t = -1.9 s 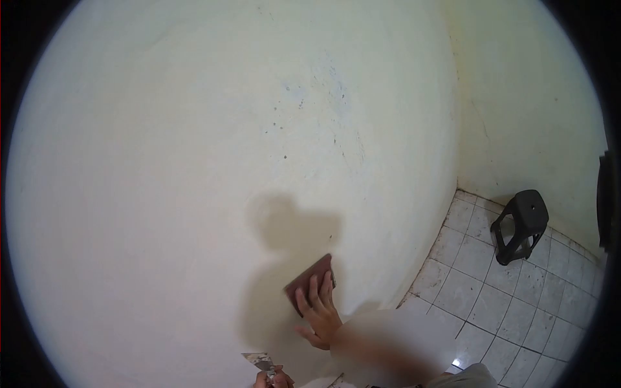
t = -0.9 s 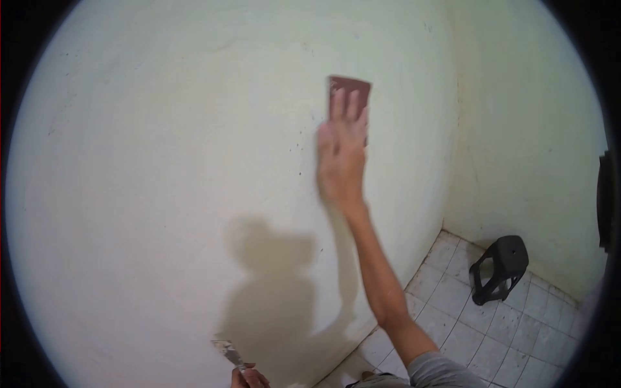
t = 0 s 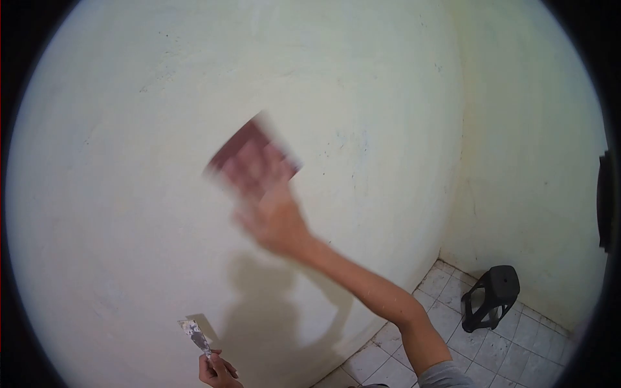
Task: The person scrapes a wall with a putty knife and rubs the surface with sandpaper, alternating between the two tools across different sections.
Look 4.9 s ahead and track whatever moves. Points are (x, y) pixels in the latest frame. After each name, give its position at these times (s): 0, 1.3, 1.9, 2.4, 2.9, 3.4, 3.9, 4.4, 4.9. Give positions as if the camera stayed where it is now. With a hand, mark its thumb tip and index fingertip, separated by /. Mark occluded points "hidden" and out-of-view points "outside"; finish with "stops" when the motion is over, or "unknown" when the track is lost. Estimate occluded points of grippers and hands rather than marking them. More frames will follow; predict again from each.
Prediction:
reddish-brown sandpaper sheet: (253, 161) (180, 168) hidden hidden (197, 311) (139, 252) (119, 273) (99, 300) (126, 305)
metal putty knife: (202, 342) (186, 385) hidden hidden outside outside outside outside outside
left hand: (212, 354)/(221, 353) outside outside outside outside outside outside outside outside
right hand: (236, 216)/(228, 166) (173, 185)/(173, 148) (167, 220)/(167, 180) (221, 162)/(230, 134) (202, 330)/(189, 310) (150, 277)/(133, 252) (139, 303)/(113, 288) (122, 328)/(101, 316) (149, 329)/(122, 317)

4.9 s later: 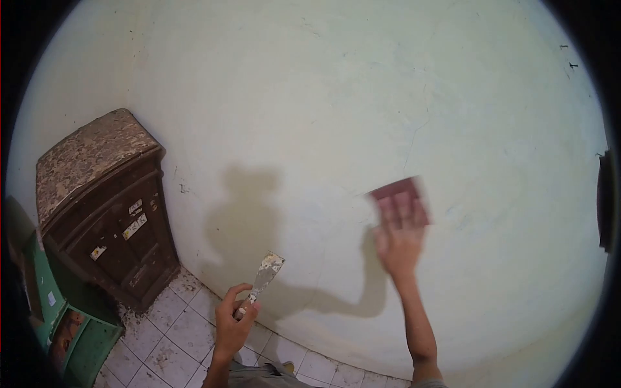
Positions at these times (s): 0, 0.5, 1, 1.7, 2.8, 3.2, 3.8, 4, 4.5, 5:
reddish-brown sandpaper sheet: (400, 204) (418, 258) (416, 256) (415, 256) (416, 255) (417, 255) (419, 261) (420, 263) (435, 269) (475, 292)
metal putty knife: (259, 285) (329, 229) (337, 213) (335, 224) (348, 224) (353, 224) (359, 209) (345, 216) (381, 230) (392, 273)
left hand: (257, 302)/(251, 285) (325, 249)/(326, 227) (331, 238)/(332, 215) (332, 238)/(334, 216) (343, 244)/(346, 222) (347, 242)/(349, 223) (356, 231)/(354, 208) (346, 239)/(345, 214) (372, 240)/(384, 219) (375, 286)/(395, 271)
right hand: (379, 232)/(385, 203) (392, 272)/(413, 250) (385, 271)/(411, 250) (384, 270)/(413, 249) unknown

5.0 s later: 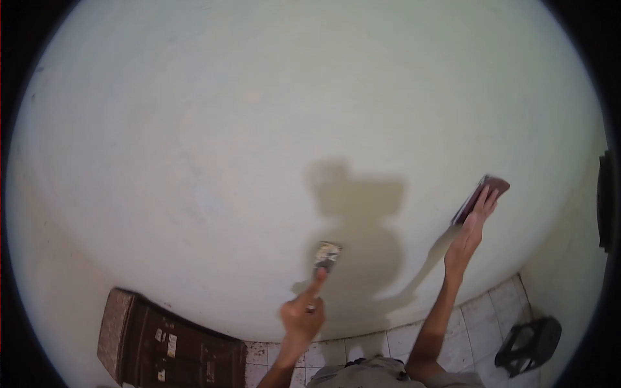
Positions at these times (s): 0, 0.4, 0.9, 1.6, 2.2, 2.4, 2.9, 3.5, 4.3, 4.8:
reddish-brown sandpaper sheet: (481, 200) (420, 238) (399, 259) (465, 257) (435, 293) (494, 268) (465, 285) (414, 302) (415, 300) (426, 305)
metal putty knife: (321, 271) (265, 299) (313, 321) (377, 311) (413, 302) (412, 318) (421, 319) (442, 304) (443, 299) (435, 301)
left hand: (313, 298)/(317, 270) (282, 315)/(265, 292) (312, 334)/(306, 313) (378, 329)/(378, 304) (408, 315)/(417, 295) (406, 329)/(417, 310) (415, 333)/(423, 313) (434, 316)/(437, 302) (439, 308)/(439, 298) (431, 316)/(425, 311)
right hand: (460, 215)/(475, 189) (406, 263)/(414, 240) (385, 281)/(397, 254) (446, 273)/(463, 256) (435, 292)/(445, 290) (486, 267)/(494, 266) (459, 284)/(468, 280) (385, 300)/(410, 295) (388, 305)/(405, 300) (411, 312)/(431, 304)

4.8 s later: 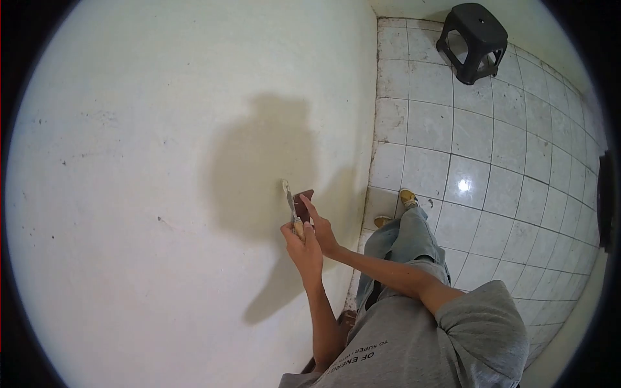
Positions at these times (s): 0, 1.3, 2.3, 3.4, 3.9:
reddish-brown sandpaper sheet: (303, 205) (304, 219) (294, 221) stops
metal putty knife: (292, 208) (299, 181) stops
left hand: (306, 222)/(299, 223) (299, 193)/(310, 202) (308, 201)/(318, 202) stops
right hand: (302, 227)/(305, 197) (295, 179)/(308, 197) (298, 186)/(299, 168) stops

